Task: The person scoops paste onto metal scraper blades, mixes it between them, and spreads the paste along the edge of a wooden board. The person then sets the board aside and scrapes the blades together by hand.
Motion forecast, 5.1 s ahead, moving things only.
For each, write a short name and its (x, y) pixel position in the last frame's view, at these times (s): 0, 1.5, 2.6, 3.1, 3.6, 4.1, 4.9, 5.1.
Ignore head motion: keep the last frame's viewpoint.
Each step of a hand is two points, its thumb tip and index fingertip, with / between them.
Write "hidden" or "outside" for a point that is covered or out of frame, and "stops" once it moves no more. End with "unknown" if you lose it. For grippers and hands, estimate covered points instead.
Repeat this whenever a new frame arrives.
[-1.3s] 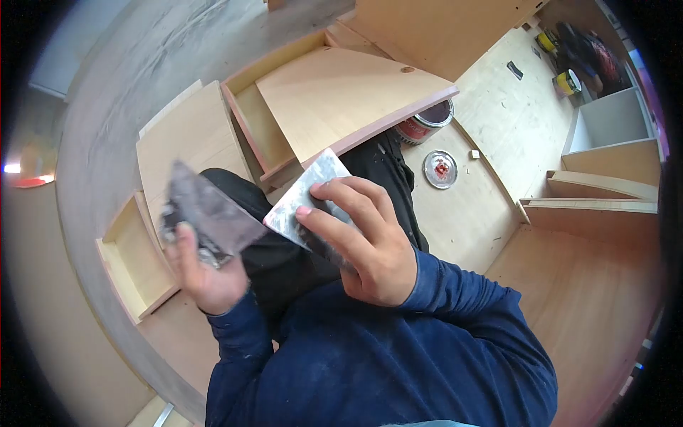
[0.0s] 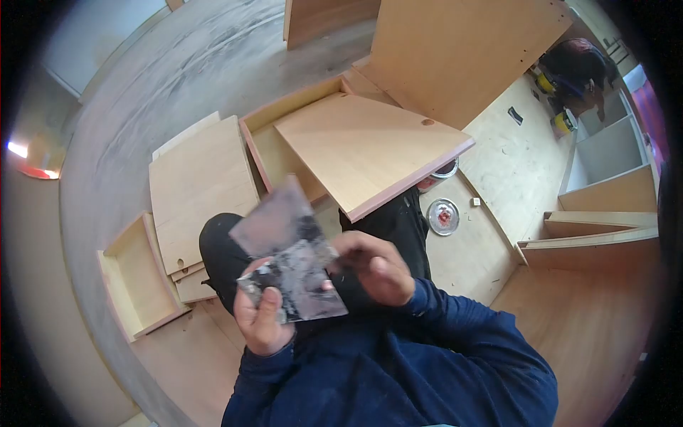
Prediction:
paste-stained metal scraper blade: (297, 282) (219, 265) (245, 261) (242, 258) (236, 258) (236, 256) (236, 253) (238, 250)
paste-stained metal scraper blade: (277, 221) (197, 226) (214, 219) (213, 216) (208, 218) (207, 216) (206, 213) (209, 208)
flat wooden board: (368, 146) (284, 81) (453, 47) (448, 51) (446, 52) (446, 51) (461, 55) (460, 55)
left hand: (269, 290)/(266, 260) (208, 249)/(193, 241) (228, 273)/(218, 247) (228, 271)/(218, 248) (223, 272)/(212, 247) unknown
right hand: (368, 257)/(338, 230) (344, 86)/(349, 70) (491, 55)/(499, 55) (490, 62)/(496, 68) (487, 70)/(497, 73) (480, 77)/(494, 81) (480, 85)/(504, 85) (479, 84)/(505, 82)

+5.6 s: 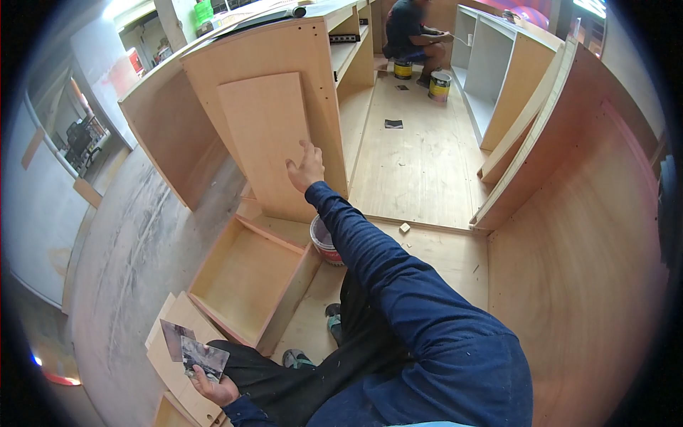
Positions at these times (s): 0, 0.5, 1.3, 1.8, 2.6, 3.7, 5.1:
paste-stained metal scraper blade: (205, 358) (219, 318) (268, 257) (256, 256) (223, 278) (211, 277) (272, 198)
paste-stained metal scraper blade: (176, 338) (193, 284) (267, 216) (331, 223) (282, 270) (263, 297) (355, 202)
left hand: (194, 368)/(185, 357) (204, 324)/(198, 304) (253, 255)/(258, 241) (244, 256)/(249, 242) (210, 279)/(209, 268) (207, 280)/(202, 272) (259, 200)/(257, 187)
right hand: (289, 162)/(304, 141) (254, 188)/(253, 205) (291, 204)/(272, 213) (334, 229)/(332, 216) (298, 241)/(277, 242) (287, 296)/(261, 292) (360, 206)/(345, 191)

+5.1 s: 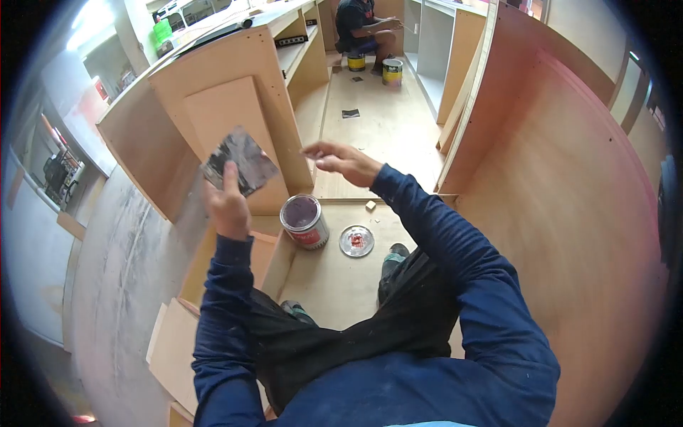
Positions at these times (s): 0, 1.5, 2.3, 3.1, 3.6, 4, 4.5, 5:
paste-stained metal scraper blade: (239, 163) (243, 148) (236, 143) (239, 148) (239, 149) (240, 150) (186, 163) (190, 172)
paste-stained metal scraper blade: (312, 162) (286, 140) (290, 143) (306, 138) (312, 142) (325, 135) (245, 165) (238, 168)
left hand: (228, 165)/(225, 156) (241, 147)/(235, 142) (233, 142)/(225, 138) (237, 148)/(229, 144) (236, 148)/(229, 145) (237, 148)/(232, 144) (181, 164)/(174, 161) (186, 173)/(179, 167)
right hand: (316, 164)/(303, 156) (290, 146)/(282, 136) (295, 148)/(287, 141) (302, 146)/(303, 134) (314, 150)/(309, 140) (329, 141)/(329, 130) (251, 167)/(247, 165) (243, 169)/(237, 158)

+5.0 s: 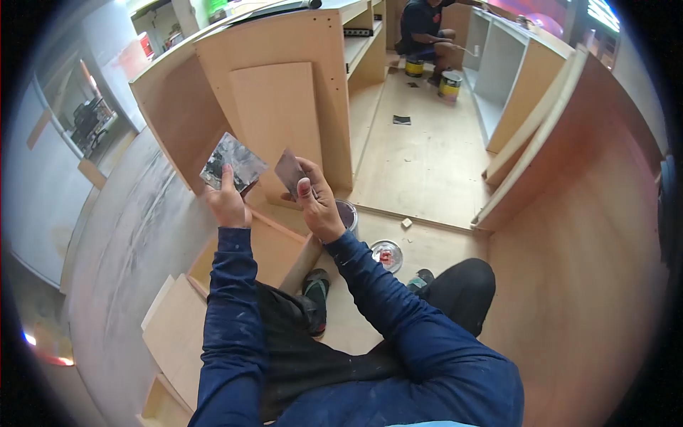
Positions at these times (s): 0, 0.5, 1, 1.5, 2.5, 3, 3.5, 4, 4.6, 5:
paste-stained metal scraper blade: (233, 164) (238, 171) (159, 232) (145, 307) (184, 264) (186, 269) (186, 267) (181, 267) (171, 267) (171, 271)
paste-stained metal scraper blade: (292, 174) (294, 207) (228, 224) (173, 285) (228, 275) (224, 276) (224, 279) (218, 275) (207, 270) (200, 277)
left hand: (228, 165)/(220, 155) (227, 170)/(224, 163) (149, 238)/(149, 224) (137, 312)/(132, 303) (169, 269)/(173, 262) (174, 276)/(176, 268) (176, 273)/(176, 267) (174, 272)/(175, 266) (161, 274)/(163, 273) (164, 275)/(167, 272)
right hand: (300, 179)/(292, 161) (288, 215)/(283, 191) (228, 236)/(221, 214) (176, 305)/(165, 289) (232, 298)/(220, 284) (229, 300)/(218, 284) (232, 297)/(217, 285) (225, 293)/(211, 281) (213, 287)/(201, 274) (207, 297)/(194, 285)

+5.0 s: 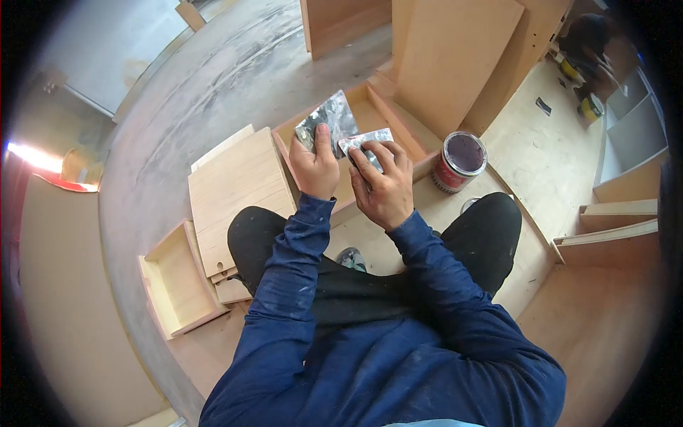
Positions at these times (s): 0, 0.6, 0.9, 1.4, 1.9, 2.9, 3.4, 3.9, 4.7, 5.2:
paste-stained metal scraper blade: (328, 123) (349, 139) (320, 139) (332, 151) (359, 144) (363, 146) (372, 149) (369, 159) (366, 159) (365, 163)
paste-stained metal scraper blade: (366, 147) (407, 125) (327, 192) (337, 207) (361, 178) (405, 158) (431, 132) (405, 147) (408, 156) (402, 180)
left hand: (317, 124)/(317, 122) (342, 130)/(339, 124) (324, 138)/(342, 130) (322, 153)/(354, 155) (353, 145)/(374, 147) (375, 151)/(365, 135) (380, 159)/(372, 141) (383, 168)/(379, 155) (371, 161)/(368, 153) (372, 166)/(369, 158)
right hand: (358, 172)/(354, 153) (401, 144)/(402, 124) (338, 224)/(321, 205) (341, 238)/(326, 224) (361, 210)/(350, 194) (412, 150)/(406, 150) (430, 146)/(435, 141) (411, 160)/(409, 149) (408, 159)/(410, 136) (397, 177)/(392, 158)

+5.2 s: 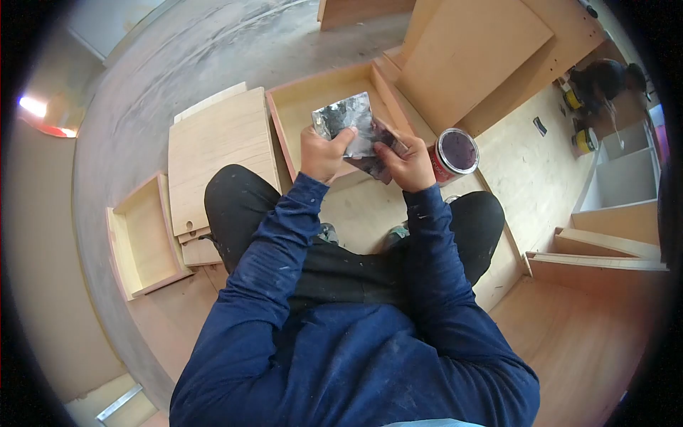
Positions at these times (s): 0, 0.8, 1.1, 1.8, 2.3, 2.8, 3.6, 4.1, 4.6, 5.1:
paste-stained metal scraper blade: (345, 124) (327, 107) (346, 125) (341, 121) (333, 115) (350, 137) (334, 122) (327, 118) (344, 128) (305, 119)
paste-stained metal scraper blade: (382, 149) (376, 131) (391, 123) (386, 148) (404, 136) (395, 135) (380, 142) (399, 149) (451, 110) (376, 57)
left hand: (352, 128)/(351, 119) (334, 116)/(319, 89) (347, 131)/(348, 118) (344, 124)/(345, 112) (333, 115)/(328, 102) (351, 133)/(354, 126) (340, 129)/(330, 117) (328, 119)/(325, 115) (337, 129)/(346, 127) (301, 117)/(297, 107)
right hand: (378, 146)/(375, 124) (383, 158)/(362, 129) (392, 151)/(371, 120) (393, 136)/(385, 136) (413, 132)/(412, 129) (407, 131)/(406, 125) (386, 142)/(387, 129) (409, 152)/(409, 138) (439, 120)/(444, 114) (379, 59)/(380, 48)

